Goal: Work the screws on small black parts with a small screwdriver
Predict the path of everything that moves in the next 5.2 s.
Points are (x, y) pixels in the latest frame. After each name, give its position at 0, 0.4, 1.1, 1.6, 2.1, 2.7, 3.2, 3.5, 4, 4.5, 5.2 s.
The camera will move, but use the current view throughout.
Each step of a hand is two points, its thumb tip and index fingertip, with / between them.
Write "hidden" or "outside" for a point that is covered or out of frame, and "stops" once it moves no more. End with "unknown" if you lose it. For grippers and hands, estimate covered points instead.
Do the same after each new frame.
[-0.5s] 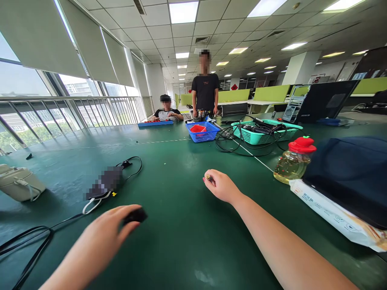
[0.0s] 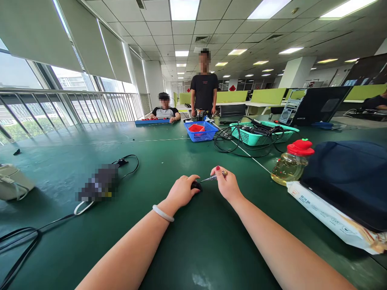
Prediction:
small screwdriver with clear handle: (215, 176) (212, 184) (210, 191) (211, 190) (210, 191) (206, 195) (209, 193) (208, 192) (209, 190) (206, 195) (206, 195)
right hand: (215, 166)/(211, 177) (203, 177)/(207, 190) (199, 189)/(207, 198) (201, 183)/(208, 196) (201, 184)/(208, 196) (197, 190)/(205, 200) (199, 186)/(205, 197) (198, 185)/(205, 197) (199, 183)/(207, 197) (196, 191)/(205, 201) (195, 191)/(203, 199)

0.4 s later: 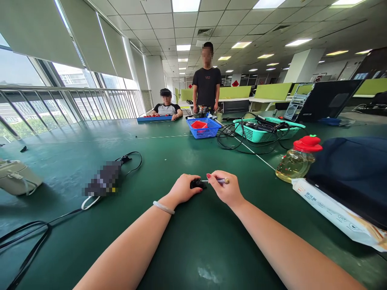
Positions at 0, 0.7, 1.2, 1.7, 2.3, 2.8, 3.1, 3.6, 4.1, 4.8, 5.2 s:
small screwdriver with clear handle: (216, 180) (215, 188) (215, 187) (215, 187) (211, 192) (213, 190) (213, 189) (214, 186) (211, 191) (211, 191) (216, 180)
right hand: (207, 174)/(211, 186) (203, 185)/(212, 194) (205, 180)/(213, 193) (205, 181)/(213, 193) (201, 187)/(210, 196) (204, 183)/(209, 194) (203, 182)/(209, 194) (204, 180)/(211, 193) (201, 187)/(210, 197) (199, 188)/(207, 196) (209, 171)/(212, 185)

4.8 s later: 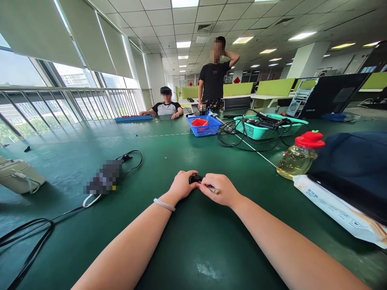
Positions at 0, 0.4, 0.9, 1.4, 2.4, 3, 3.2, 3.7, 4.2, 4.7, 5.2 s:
small screwdriver with clear handle: (210, 188) (215, 177) (213, 183) (217, 172) stops
left hand: (197, 183)/(197, 174) (197, 183)/(198, 176) (197, 183)/(198, 176) (197, 183)/(198, 175) (197, 185)/(199, 177) (201, 190)/(203, 183) (201, 190)/(203, 181) (201, 189)/(203, 180) (199, 185)/(201, 177) (197, 183)/(197, 174) (196, 182)/(197, 174)
right hand: (198, 184)/(206, 192) (208, 167)/(211, 182) (202, 178)/(211, 189) (212, 161)/(216, 172) (211, 164)/(216, 169) (215, 164)/(220, 160) (219, 166)/(221, 162) (216, 166)/(220, 164) (219, 164)/(223, 161) (219, 163)/(223, 162) (220, 166)/(225, 164)

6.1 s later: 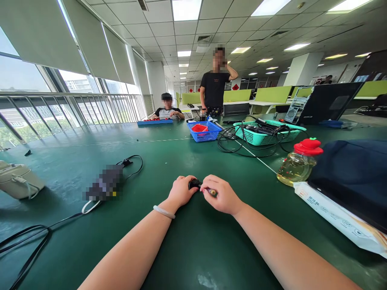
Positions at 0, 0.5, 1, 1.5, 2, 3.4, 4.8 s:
small screwdriver with clear handle: (209, 191) (204, 199) (205, 197) (208, 195) (210, 194) (214, 172) (211, 176)
right hand: (205, 189)/(203, 194) (198, 195)/(198, 202) (198, 194)/(198, 199) (200, 193)/(203, 199) (202, 189)/(206, 198) (211, 171)/(209, 173) (207, 176)/(206, 175)

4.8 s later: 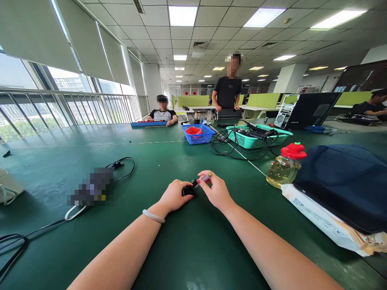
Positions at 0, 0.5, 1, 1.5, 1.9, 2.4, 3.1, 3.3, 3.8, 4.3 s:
small screwdriver with clear handle: (203, 180) (207, 177) (205, 177) (205, 181) (200, 182) (193, 188) (200, 182) (201, 179) (212, 170) (209, 175)
left hand: (192, 196)/(193, 186) (192, 197)/(194, 187) (192, 197)/(194, 186) (192, 198)/(194, 185) (191, 198)/(195, 186) (192, 198)/(191, 193) (192, 197)/(194, 188) (192, 197)/(194, 187) (185, 183)/(189, 174) (189, 187)/(192, 184)
right hand: (199, 179)/(198, 178) (207, 174)/(209, 166) (206, 175)/(205, 167) (208, 177)/(204, 167) (199, 184)/(193, 174) (195, 190)/(185, 187) (201, 183)/(194, 176) (200, 180)/(197, 175) (216, 168)/(218, 164) (211, 172)/(212, 170)

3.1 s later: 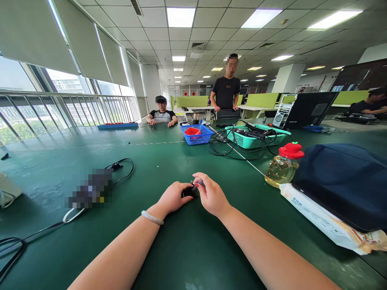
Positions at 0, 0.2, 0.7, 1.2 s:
small screwdriver with clear handle: (198, 183) (199, 180) (210, 170) (207, 175)
left hand: (191, 198)/(193, 189) (191, 197)/(193, 187) (183, 183)/(188, 175) (188, 188)/(190, 185)
right hand: (199, 183)/(192, 176) (199, 181)/(195, 175) (214, 168)/(216, 165) (210, 172)/(211, 171)

